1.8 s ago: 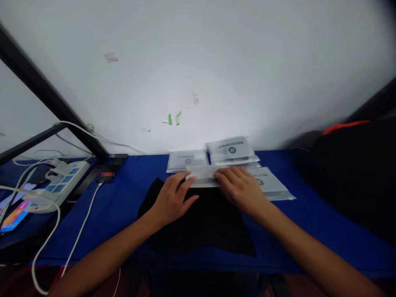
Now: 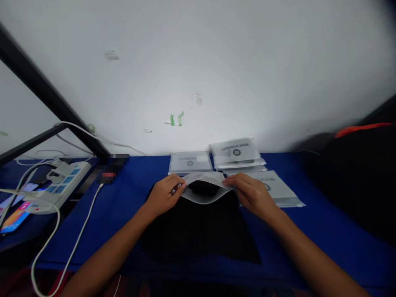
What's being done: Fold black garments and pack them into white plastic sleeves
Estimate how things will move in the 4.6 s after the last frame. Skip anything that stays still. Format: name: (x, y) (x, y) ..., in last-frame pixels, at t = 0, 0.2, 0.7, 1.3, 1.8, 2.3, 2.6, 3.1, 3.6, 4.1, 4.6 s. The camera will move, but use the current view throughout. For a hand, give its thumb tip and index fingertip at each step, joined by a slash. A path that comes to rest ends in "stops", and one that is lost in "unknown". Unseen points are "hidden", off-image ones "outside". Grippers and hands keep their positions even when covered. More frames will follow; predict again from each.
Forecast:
white plastic sleeve with logo: (203, 184) (204, 185) (203, 186) (193, 163) (190, 161) stops
black garment: (203, 190) (202, 196) (204, 203) (207, 199) (209, 199) (207, 197) (204, 196) (195, 205) (196, 206) (202, 204) (200, 209)
left hand: (184, 185)/(186, 187) (187, 188)/(189, 189) (193, 203)/(202, 187) (177, 169)/(186, 162) (209, 216)/(212, 176) (196, 208)/(194, 183) (184, 198)/(183, 177) (154, 203)/(156, 194) (159, 194)/(167, 181) (175, 193)/(178, 193) (172, 185)/(166, 177)
right hand: (237, 185)/(225, 185) (226, 202)/(212, 200) (209, 193)/(199, 188) (221, 214)/(205, 209) (226, 206)/(203, 197) (240, 197)/(220, 195) (247, 196)/(225, 191) (247, 194)/(227, 195) (245, 194)/(227, 192) (237, 189)/(228, 187) (225, 190)/(222, 183)

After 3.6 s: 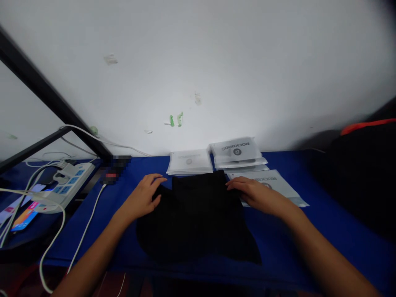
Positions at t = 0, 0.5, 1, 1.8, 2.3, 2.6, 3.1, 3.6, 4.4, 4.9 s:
white plastic sleeve with logo: (273, 185) (273, 185) (273, 185) (273, 185) (259, 187) (266, 186) (213, 194) (209, 196) (213, 198) (215, 202)
black garment: (196, 205) (202, 205) (201, 210) (196, 220) (210, 249) stops
left hand: (160, 194)/(167, 181) (175, 193)/(178, 193) (172, 185)/(167, 177) (159, 273)/(168, 250) (184, 227)/(186, 200) (192, 241)/(194, 204) (195, 240)/(198, 207) (200, 215)/(203, 199) (176, 193)/(179, 194) (199, 210)/(196, 211)
right hand: (245, 193)/(227, 192) (237, 189)/(228, 187) (225, 190)/(222, 183) (243, 249)/(239, 243) (271, 200)/(253, 182) (282, 194)/(274, 182) (221, 204)/(205, 190) (240, 209)/(231, 205) (256, 208)/(248, 207) (248, 227)/(232, 223)

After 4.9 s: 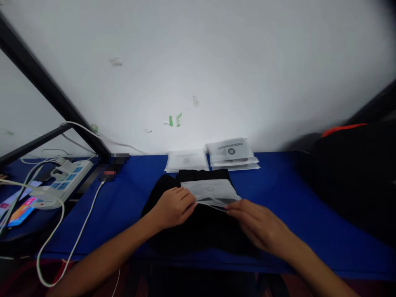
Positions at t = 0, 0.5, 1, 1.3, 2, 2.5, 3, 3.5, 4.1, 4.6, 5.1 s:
white plastic sleeve with logo: (210, 193) (209, 193) (206, 188) (200, 173) (188, 159) stops
black garment: hidden hidden (201, 208) (210, 226) (209, 206) (199, 205) (195, 203) (199, 205) (205, 207) (206, 208) (204, 211)
left hand: (196, 202)/(193, 204) (197, 201)/(194, 203) (186, 206)/(204, 192) (172, 170)/(184, 164) (205, 223)/(214, 190) (171, 226)/(180, 195) (160, 201)/(164, 180) (169, 194)/(178, 180) (177, 179)/(180, 175) (180, 203)/(178, 204) (174, 247)/(178, 236)
right hand: (239, 215)/(225, 213) (216, 216)/(201, 204) (211, 212)/(204, 206) (218, 238)/(203, 233) (228, 212)/(206, 203) (232, 212)/(215, 214) (249, 198)/(231, 197) (243, 214)/(229, 198) (229, 181)/(225, 173) (230, 204)/(233, 208) (238, 237)/(236, 233)

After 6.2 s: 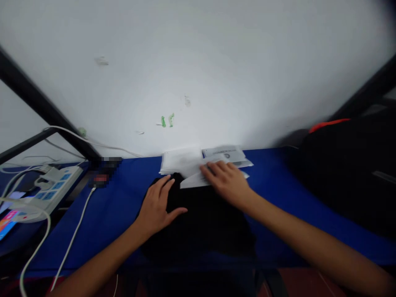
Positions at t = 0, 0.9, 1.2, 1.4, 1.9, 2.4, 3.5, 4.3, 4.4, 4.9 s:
white plastic sleeve with logo: (209, 176) (185, 184) (186, 179) (188, 185) (187, 187) (188, 189) (188, 193) (183, 163) stops
black garment: hidden hidden hidden hidden hidden hidden (193, 206) (216, 206) (208, 208) (198, 199)
left hand: (185, 210)/(178, 183) (201, 195)/(203, 196) (164, 177)/(167, 178) (166, 184)/(167, 185) (178, 193)/(179, 193) (180, 195)/(182, 195) (168, 203)/(186, 190) (155, 170)/(166, 157) (157, 166)/(167, 155) (185, 191)/(190, 170)
right hand: (213, 176)/(201, 167) (213, 199)/(208, 202) (230, 184)/(227, 188) (222, 193)/(221, 186) (204, 199)/(198, 198) (213, 197)/(210, 203) (197, 206)/(195, 205) (241, 208)/(226, 194) (231, 207)/(216, 197) (221, 209)/(206, 210)

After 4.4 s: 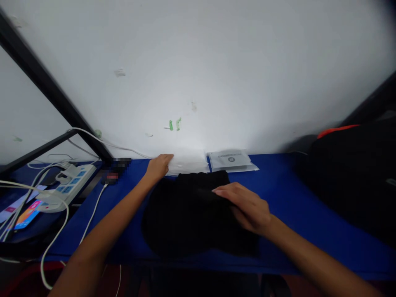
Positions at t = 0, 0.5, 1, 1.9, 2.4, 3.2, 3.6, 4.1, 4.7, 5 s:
black garment: (210, 205) (203, 196) (202, 198) (196, 202) (196, 204) (198, 206) (200, 209) (200, 210) stops
left hand: (164, 166)/(173, 157) (190, 191)/(194, 171) (187, 203)/(193, 184) (167, 197)/(166, 182) (163, 205)/(166, 195) (172, 185)/(172, 181) (180, 180)/(177, 182) (183, 202)/(181, 196) (176, 230)/(175, 217) (174, 221)/(167, 206)
right hand: (233, 205)/(218, 194) (224, 209)/(209, 209) (238, 208)/(226, 210) (245, 194)/(232, 195) (235, 207)/(224, 194) (225, 173)/(224, 168) (227, 177)/(225, 169) (220, 200)/(222, 196) (257, 247)/(247, 246) (238, 236)/(247, 244)

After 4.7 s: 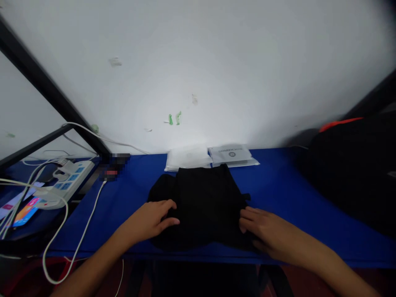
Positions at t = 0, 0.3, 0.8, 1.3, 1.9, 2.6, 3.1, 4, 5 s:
white plastic sleeve with logo: (232, 155) (232, 155) (227, 156) (231, 151) (205, 187) (193, 188) (202, 184) (207, 181) (193, 154)
black garment: hidden hidden hidden hidden hidden hidden (204, 186) (205, 190) (205, 200)
left hand: (178, 224)/(176, 212) (176, 215)/(168, 201) (179, 221)/(171, 195) (186, 211)/(176, 187) (187, 190)/(191, 187) (199, 194)/(204, 197) (167, 176)/(171, 178) (191, 186)/(192, 189) (177, 159)/(185, 154)
right hand: (258, 239)/(248, 239) (240, 229)/(249, 237) (240, 160)/(229, 152) (247, 158)/(236, 148) (228, 194)/(223, 194) (220, 195)/(213, 199) (233, 174)/(232, 179) (225, 200)/(209, 196) (222, 208)/(210, 208)

